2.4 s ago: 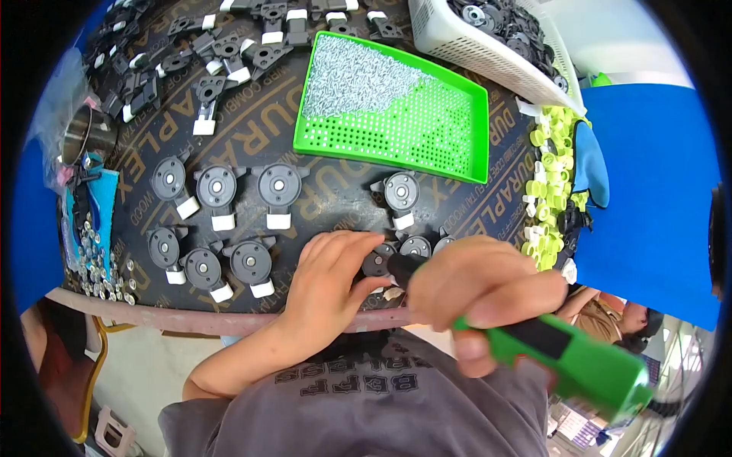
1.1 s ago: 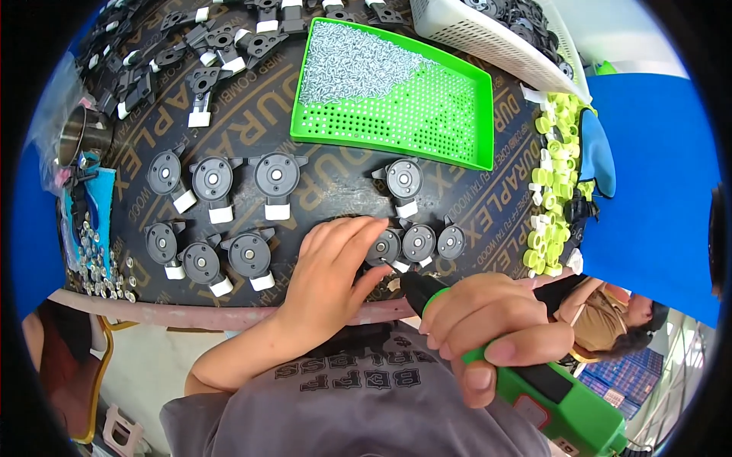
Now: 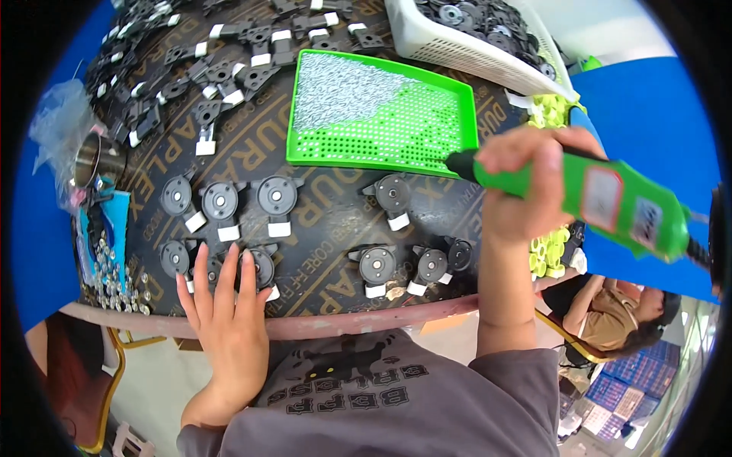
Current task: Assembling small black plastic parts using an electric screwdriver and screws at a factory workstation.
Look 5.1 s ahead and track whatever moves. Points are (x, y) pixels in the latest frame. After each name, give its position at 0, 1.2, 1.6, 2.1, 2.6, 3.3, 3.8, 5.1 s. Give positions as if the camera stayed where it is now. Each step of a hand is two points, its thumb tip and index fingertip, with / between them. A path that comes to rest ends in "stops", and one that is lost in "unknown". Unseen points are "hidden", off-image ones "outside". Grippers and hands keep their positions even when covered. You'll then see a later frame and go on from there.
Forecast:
green electric screwdriver: (583, 192) (551, 346) (499, 357) (493, 346) (550, 150) (557, 312) (471, 354) (560, 184)
round black plastic part with white tab: (256, 267) (345, 259) (342, 259) (344, 255) (358, 253) (354, 255) (346, 257) (357, 257)
left hand: (260, 294)/(248, 257) (363, 281)/(354, 235) (365, 282)/(355, 236) (366, 282)/(357, 236) (373, 290)/(353, 229) (369, 284)/(357, 240) stops
right hand: (544, 140)/(559, 121) (510, 373)/(551, 322) (424, 354)/(460, 315) (391, 330)/(429, 297) (491, 111)/(507, 93) (549, 343)/(589, 282) (387, 351)/(411, 318) (519, 135)/(543, 115)

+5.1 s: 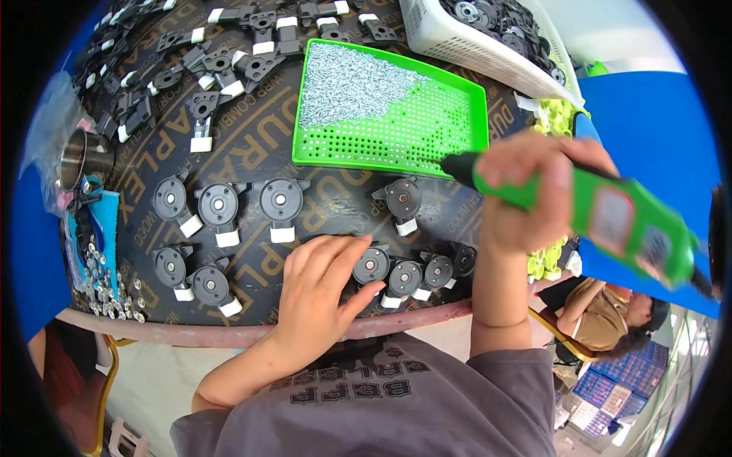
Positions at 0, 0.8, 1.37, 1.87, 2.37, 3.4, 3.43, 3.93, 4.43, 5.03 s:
green electric screwdriver: (583, 209) (508, 394) (601, 235) (567, 161) (603, 283) (535, 333) (533, 337) (517, 359) (516, 357) (526, 323)
round black plastic part with white tab: (371, 265) (374, 264) (387, 268) stops
round black plastic part with white tab: (280, 199) (280, 199) (286, 195) (350, 234) (364, 242) stops
left hand: (374, 285)/(364, 239) (373, 285)/(372, 239) (339, 254)/(290, 190) (342, 261)/(348, 225) (364, 266)/(359, 221) (366, 268)/(360, 220) (365, 268)/(361, 224) (359, 266)/(357, 252) (366, 271)/(358, 239) (366, 266)/(356, 222)
right hand: (551, 157)/(573, 136) (415, 374)/(450, 367) (584, 193)/(595, 169) (508, 114)/(526, 100) (583, 260)/(605, 215) (469, 361)/(537, 322) (478, 365)/(540, 324) (475, 410)/(530, 365) (465, 396)/(527, 353) (433, 314)/(479, 276)

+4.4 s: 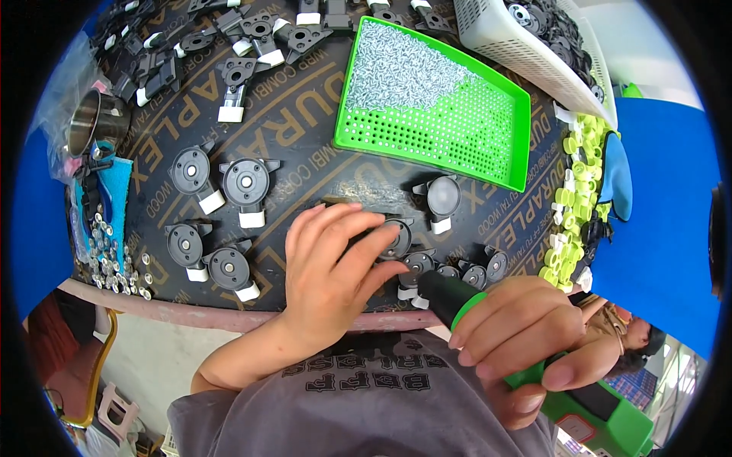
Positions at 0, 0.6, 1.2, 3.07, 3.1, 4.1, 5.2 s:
green electric screwdriver: (547, 375) (565, 346) (609, 210) (609, 201) (605, 198) (553, 385) (623, 218)
round black plastic part with white tab: (392, 239) (392, 239) (394, 240) (394, 236) (394, 236) (398, 236) (407, 252)
round black plastic part with white tab: (246, 182) (246, 182) (246, 182) (246, 182) (246, 182) (246, 182) (265, 185)
left hand: (390, 266)/(388, 233) (391, 260)/(387, 215) (395, 269)/(382, 206) (393, 263)/(381, 213) (394, 263)/(381, 212) (389, 262)/(395, 209) (308, 239)/(268, 185)
right hand: (495, 407)/(559, 372) (478, 328)/(531, 297) (568, 150)/(584, 136) (574, 145)/(589, 127) (567, 143)/(584, 125) (472, 391)/(532, 358) (575, 156)/(593, 138)

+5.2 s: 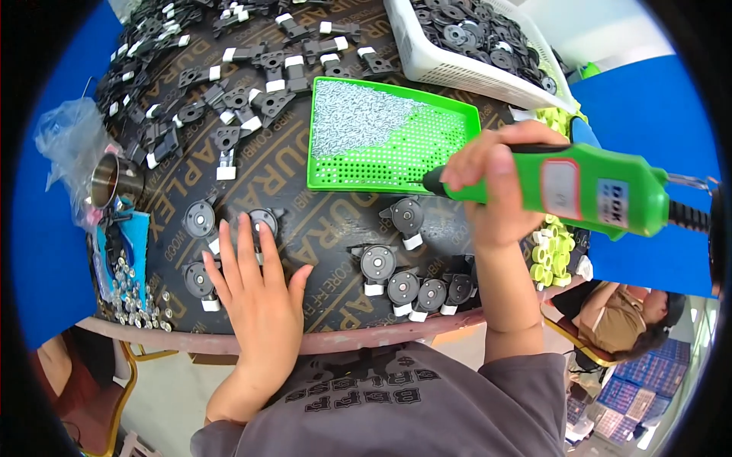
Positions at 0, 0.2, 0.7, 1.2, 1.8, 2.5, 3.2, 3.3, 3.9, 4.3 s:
green electric screwdriver: (555, 185) (529, 172) (528, 182) (490, 321) (485, 298) (484, 282) (482, 320) (480, 319) (471, 302) (499, 273)
round black plastic part with white tab: (260, 226) (312, 236) (352, 249) (352, 249) (352, 250) (353, 250) (349, 248) (349, 248) (352, 249) (353, 253)
left hand: (302, 270)/(262, 227) (329, 280)/(315, 236) (351, 273)/(353, 236) (358, 271)/(352, 231) unknown
right hand: (489, 148)/(505, 127) (455, 143)/(473, 122) (461, 152)/(481, 129) (424, 325)/(458, 278) (413, 300)/(444, 251) (434, 308)/(464, 256) (463, 372)/(498, 316) (461, 370)/(497, 313) (398, 312)/(424, 264) (431, 280)/(461, 229)

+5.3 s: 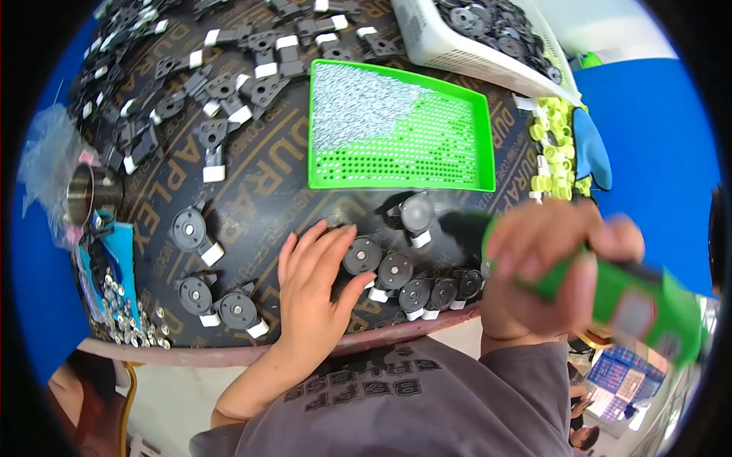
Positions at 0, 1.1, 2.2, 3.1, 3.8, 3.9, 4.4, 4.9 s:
green electric screwdriver: (589, 286) (553, 260) (496, 370) (605, 273) (556, 175) (557, 178) (486, 392) (456, 371)
round black plastic part with white tab: (237, 310) (237, 310) (237, 310) (234, 308) (316, 259) (319, 261) (317, 261) (312, 264)
left hand: (364, 276)/(346, 231) (363, 275)/(345, 235) (364, 270)/(352, 226) (285, 322)/(250, 280) (336, 293)/(327, 246) (339, 291)/(322, 243) (330, 277)/(315, 233) (332, 277)/(318, 234)
right hand: (572, 272)/(594, 229) (526, 241)/(543, 198) (439, 375)/(475, 342) (597, 253)/(609, 210) (502, 134)/(516, 120) (504, 137)/(519, 120) (429, 407)/(478, 368) (373, 355)/(408, 312)

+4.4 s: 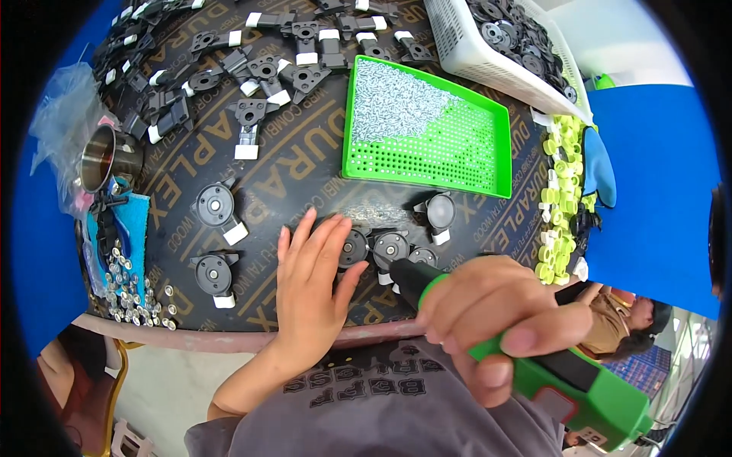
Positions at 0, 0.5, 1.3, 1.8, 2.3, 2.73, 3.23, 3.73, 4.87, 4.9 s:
green electric screwdriver: (532, 360) (510, 340) (606, 325) (601, 223) (570, 183) (599, 231) (539, 332) (533, 328) (602, 287) (585, 301)
round black plastic part with white tab: (348, 248) (341, 250) (358, 295) (417, 268) (396, 247) (388, 248) (387, 249) (390, 244) (399, 237) (393, 240)
left hand: (352, 267)/(344, 222) (354, 267)/(347, 222) (362, 301)/(348, 256) (407, 279)/(403, 237) (389, 268)/(379, 224) (388, 268)/(377, 225) (391, 268)/(386, 226) (386, 270)/(386, 225) (395, 266)/(389, 221) (393, 267)/(387, 222)
right hand: (478, 380)/(526, 337) (427, 330)/(470, 285) (610, 342)/(630, 298) (572, 180)/(587, 162) (525, 141)/(541, 127) (578, 196)/(590, 172) (475, 333)/(514, 295) (441, 318)/(486, 282) (606, 314)/(627, 274) (583, 333)/(608, 293)

